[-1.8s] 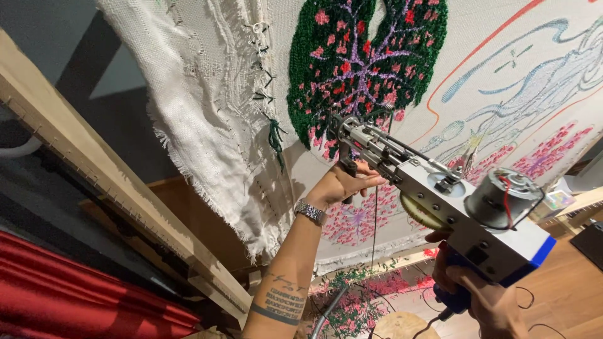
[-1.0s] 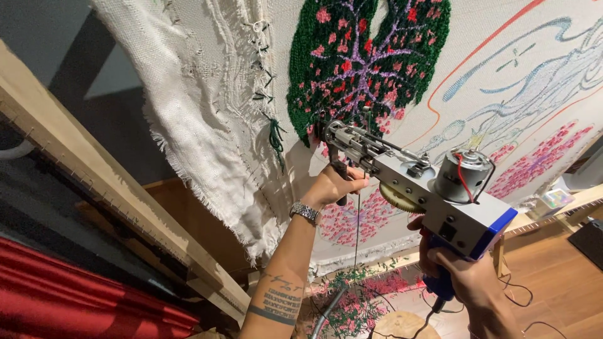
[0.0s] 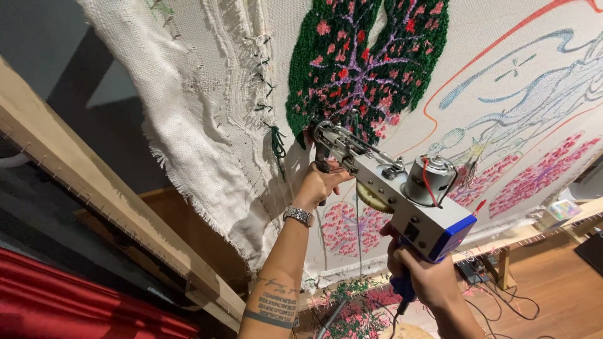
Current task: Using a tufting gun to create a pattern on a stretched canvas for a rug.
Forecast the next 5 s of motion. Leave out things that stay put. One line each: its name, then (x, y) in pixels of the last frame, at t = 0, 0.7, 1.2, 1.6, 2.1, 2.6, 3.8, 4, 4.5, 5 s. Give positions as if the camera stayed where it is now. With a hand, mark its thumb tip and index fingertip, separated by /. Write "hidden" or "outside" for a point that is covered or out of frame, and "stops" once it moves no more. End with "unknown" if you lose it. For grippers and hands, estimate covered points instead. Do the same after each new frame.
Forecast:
silver and blue tufting gun: (396, 190) (420, 201) (455, 214) (439, 206) (419, 199) (400, 194) (453, 215) (456, 214) (432, 204) (401, 200)
left hand: (347, 172)/(341, 173) (363, 177)/(364, 170) (387, 189)/(384, 193) (380, 193)/(374, 195) (372, 183)/(367, 183) (349, 173)/(349, 171) (389, 191)/(387, 194) (389, 194)/(383, 195) (377, 191)/(371, 193) (357, 173)/(355, 178)
right hand: (395, 250)/(390, 241) (418, 262)/(411, 239) (462, 286)/(447, 256) (448, 280)/(434, 252) (425, 266)/(420, 242) (399, 255)/(397, 244) (457, 288)/(443, 254) (462, 289)/(445, 254) (438, 277)/(426, 248) (413, 260)/(412, 241)

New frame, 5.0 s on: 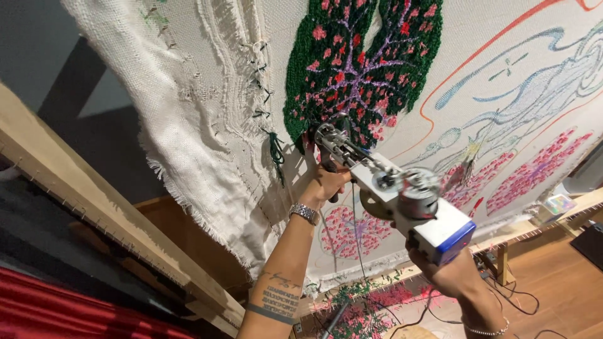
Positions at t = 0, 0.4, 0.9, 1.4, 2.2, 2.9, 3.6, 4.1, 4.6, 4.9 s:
silver and blue tufting gun: (396, 196) (399, 190) (410, 190) (446, 204) (472, 213) (464, 221) (449, 206) (433, 197) (391, 193) (397, 192)
left hand: (352, 172)/(350, 177) (355, 169)/(351, 171) (353, 168)/(355, 170) (382, 183)/(375, 191) (312, 136)/(307, 123) (309, 137)/(310, 130) (354, 180)/(342, 172) (369, 180)/(364, 176) (334, 160)/(339, 167) (326, 164)/(320, 180)
right hand: (410, 254)/(408, 235) (406, 251)/(399, 235) (412, 249)/(404, 229) (460, 273)/(442, 244) (485, 287)/(462, 250) (478, 297)/(456, 259) (463, 282)/(445, 249) (445, 269)/(429, 237) (396, 253)/(399, 245) (391, 252)/(378, 232)

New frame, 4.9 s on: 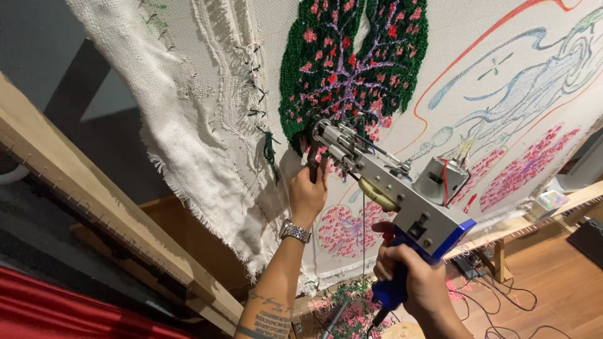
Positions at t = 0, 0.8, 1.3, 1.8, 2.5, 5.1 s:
silver and blue tufting gun: (394, 191) (411, 194) (455, 207) (461, 213) (457, 217) hidden
left hand: (324, 165)/(318, 181) (336, 162)/(331, 178) (329, 150)/(322, 149) (316, 121)/(314, 118) (309, 119)/(309, 115) (419, 108)/(444, 63)
right hand: (387, 250)/(376, 231) (409, 256)/(396, 232) (458, 278)/(439, 245) (464, 286)/(445, 251) (464, 292)/(450, 261) unknown

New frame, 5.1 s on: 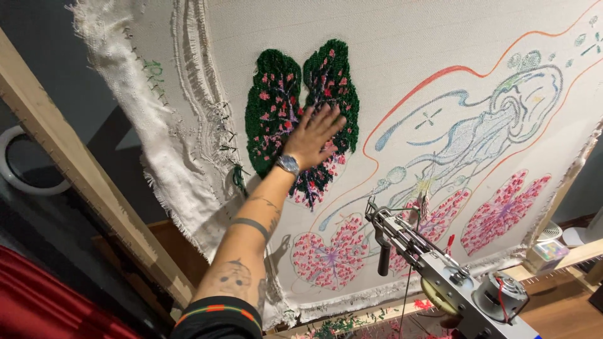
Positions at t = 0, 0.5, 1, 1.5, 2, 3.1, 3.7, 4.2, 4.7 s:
silver and blue tufting gun: hidden hidden (413, 276) (401, 261) (405, 262) (346, 234) (330, 228) (327, 232) (329, 236)
left hand: (338, 146)/(344, 116) (309, 227)/(324, 211) (358, 264)/(350, 242) (345, 251)/(337, 258) (347, 255)/(340, 268) (315, 225)/(314, 227) (309, 221)/(307, 229) (306, 221)/(305, 225) (306, 222)/(299, 222)

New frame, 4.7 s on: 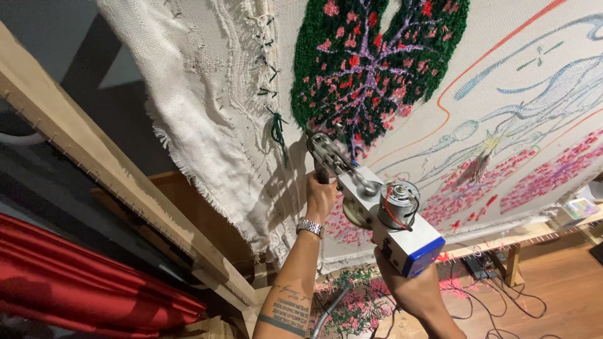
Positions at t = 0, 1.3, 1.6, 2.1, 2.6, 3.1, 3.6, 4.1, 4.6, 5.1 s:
silver and blue tufting gun: (373, 202) (426, 215) (409, 208) (397, 206) (374, 194) (369, 199) (373, 206) (382, 213) (413, 224) (433, 225)
left hand: (334, 178)/(325, 177) (359, 188)/(358, 182) (361, 195)/(359, 187) (353, 194)/(353, 191) (340, 176)/(335, 179) (320, 171)/(324, 176) (323, 179)/(323, 183) (337, 185)/(330, 180) (343, 211)/(346, 187) (375, 206)/(373, 202)
right hand: (378, 255)/(382, 240) (428, 273)/(424, 255) (418, 267)/(415, 249) (407, 258)/(403, 242) (388, 243)/(389, 230) (377, 253)/(383, 238) (382, 264)/(390, 245) (388, 278)/(389, 255) (417, 286)/(419, 274) (439, 285)/(439, 270)

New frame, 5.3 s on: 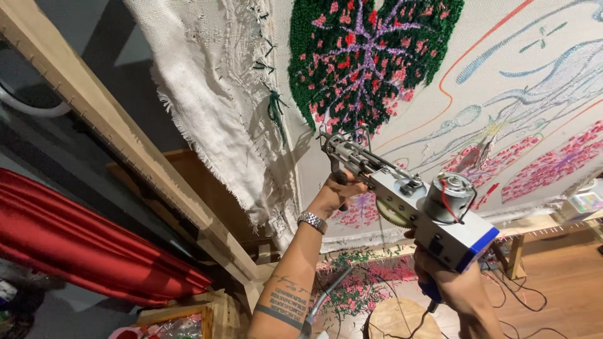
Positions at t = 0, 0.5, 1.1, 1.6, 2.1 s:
silver and blue tufting gun: (411, 200) (397, 190) (377, 184) (380, 186) (386, 190)
left hand: (357, 180)/(355, 178) (347, 176)/(348, 175) (338, 167)/(335, 168) (337, 166)/(333, 165) (321, 157)/(326, 160)
right hand: (420, 257)/(422, 243) (403, 243)/(400, 232) (380, 238)/(380, 227) (381, 240)/(381, 225) (386, 245)/(385, 227)

